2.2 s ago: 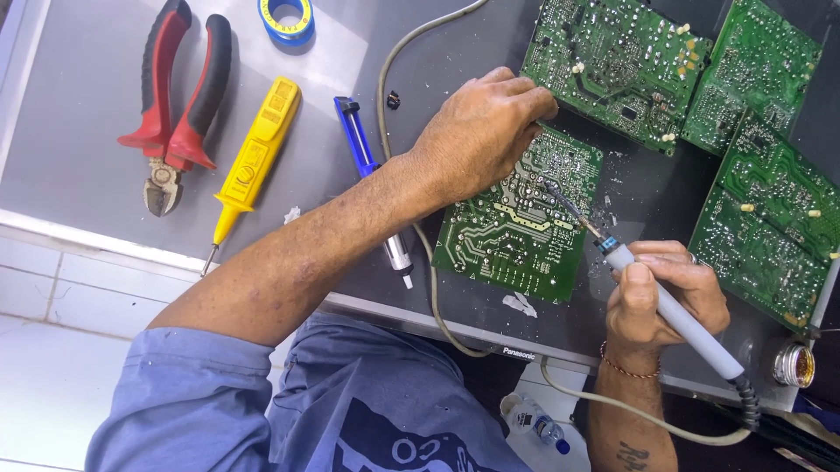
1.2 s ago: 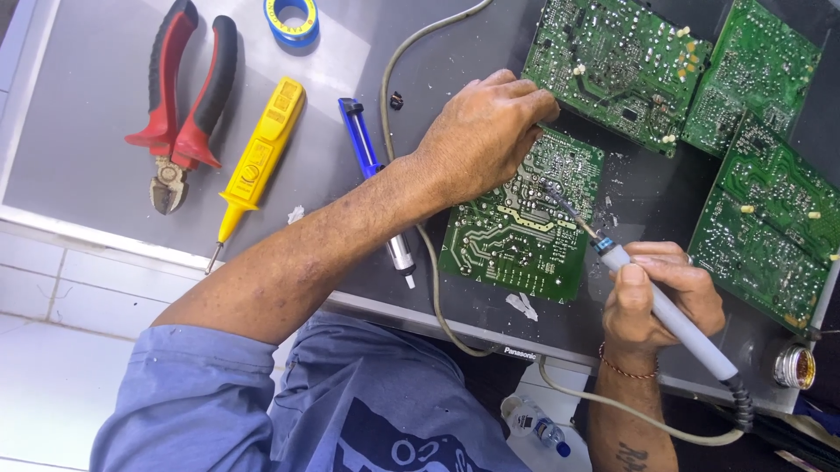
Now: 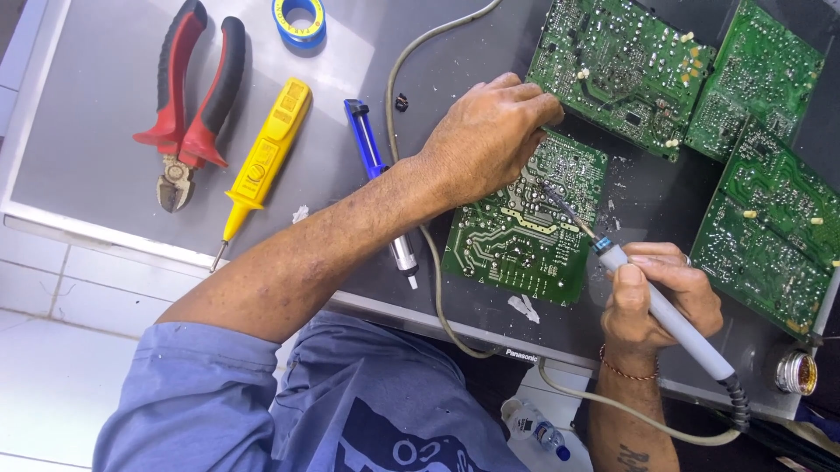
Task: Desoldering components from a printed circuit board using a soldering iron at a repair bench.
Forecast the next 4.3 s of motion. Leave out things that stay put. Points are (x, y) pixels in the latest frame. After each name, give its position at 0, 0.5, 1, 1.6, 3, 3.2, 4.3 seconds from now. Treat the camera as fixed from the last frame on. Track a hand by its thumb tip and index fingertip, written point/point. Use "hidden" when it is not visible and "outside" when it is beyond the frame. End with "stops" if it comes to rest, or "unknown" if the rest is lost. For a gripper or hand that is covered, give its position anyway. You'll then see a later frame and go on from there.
grey-handled soldering iron: (647, 288) (649, 290) (690, 274) (710, 219) (675, 223) (670, 230) (667, 221)
left hand: (543, 128)/(555, 120) (543, 130)/(555, 120) (525, 121)/(554, 108) (540, 118)/(553, 107) (525, 162)/(530, 140) (520, 149)/(524, 128) (520, 156)/(523, 135)
right hand: (631, 265)/(641, 268) (631, 264)/(640, 267) (681, 258)/(684, 258) (710, 213)/(717, 204) (658, 210)/(662, 206) (652, 216)/(656, 212) (662, 213)/(670, 210)

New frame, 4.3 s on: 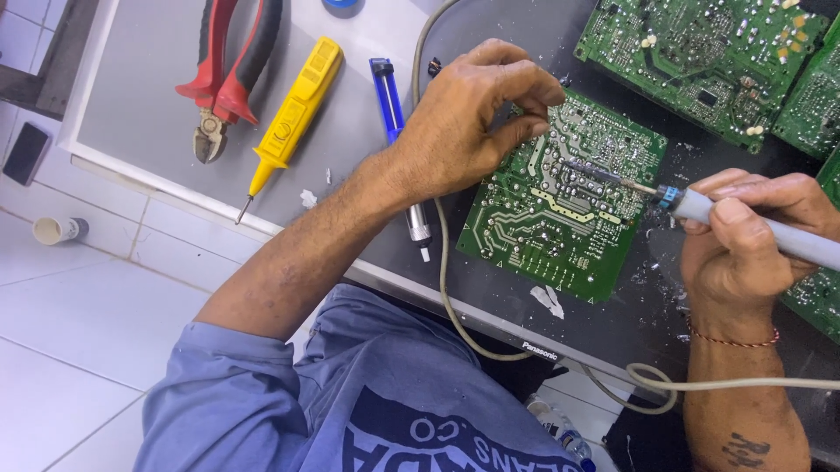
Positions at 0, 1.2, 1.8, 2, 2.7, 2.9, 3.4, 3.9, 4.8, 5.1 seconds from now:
grey-handled soldering iron: (728, 219) (729, 216) (738, 210) (744, 208) (741, 208) (777, 210) (768, 224) (740, 213) (734, 210) (733, 210)
left hand: (551, 129)/(556, 103) (541, 118)/(552, 92) (549, 113)/(558, 89) (567, 96)/(577, 67) outside outside (585, 136)/(592, 106) (567, 100)/(577, 70) (569, 126)/(573, 104) (566, 137)/(579, 114)
right hand: (723, 209)/(734, 207) (713, 202)/(720, 197) (719, 195)/(731, 192) (729, 191)/(737, 191) (727, 188)/(729, 186) (773, 200)/(788, 190) (762, 214)/(759, 206) (730, 206)/(732, 193) (725, 203)/(726, 193) (721, 198)/(724, 190)

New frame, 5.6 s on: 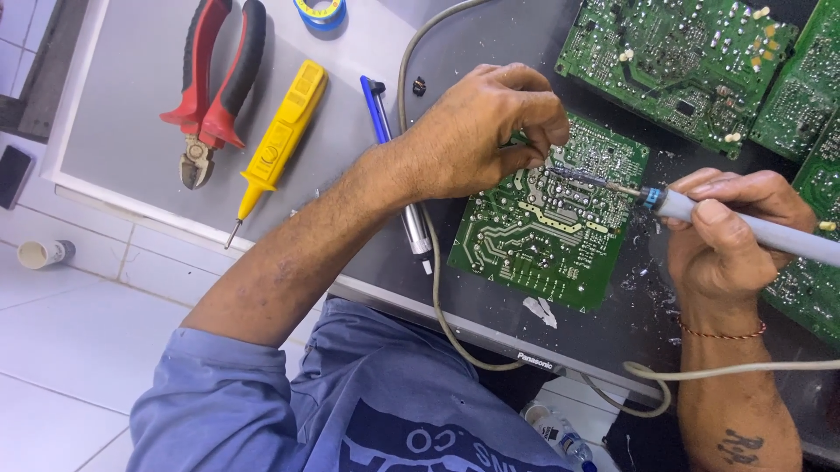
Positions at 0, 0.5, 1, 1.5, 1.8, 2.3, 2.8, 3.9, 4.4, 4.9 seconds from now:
grey-handled soldering iron: (715, 219) (705, 222) (696, 226) (695, 224) (699, 224) (697, 227) (692, 224) (710, 226) stops
left hand: (542, 163)/(561, 142) (543, 160)/(557, 142) (537, 132)/(549, 104) (534, 134)/(544, 103) (540, 132)/(545, 105) stops
right hand: (700, 210)/(703, 199) (689, 211)/(695, 200) (680, 215)/(687, 204) (679, 212)/(687, 204) (682, 214)/(691, 204) (680, 213)/(686, 205) (677, 212)/(683, 207) (694, 213)/(699, 204) stops

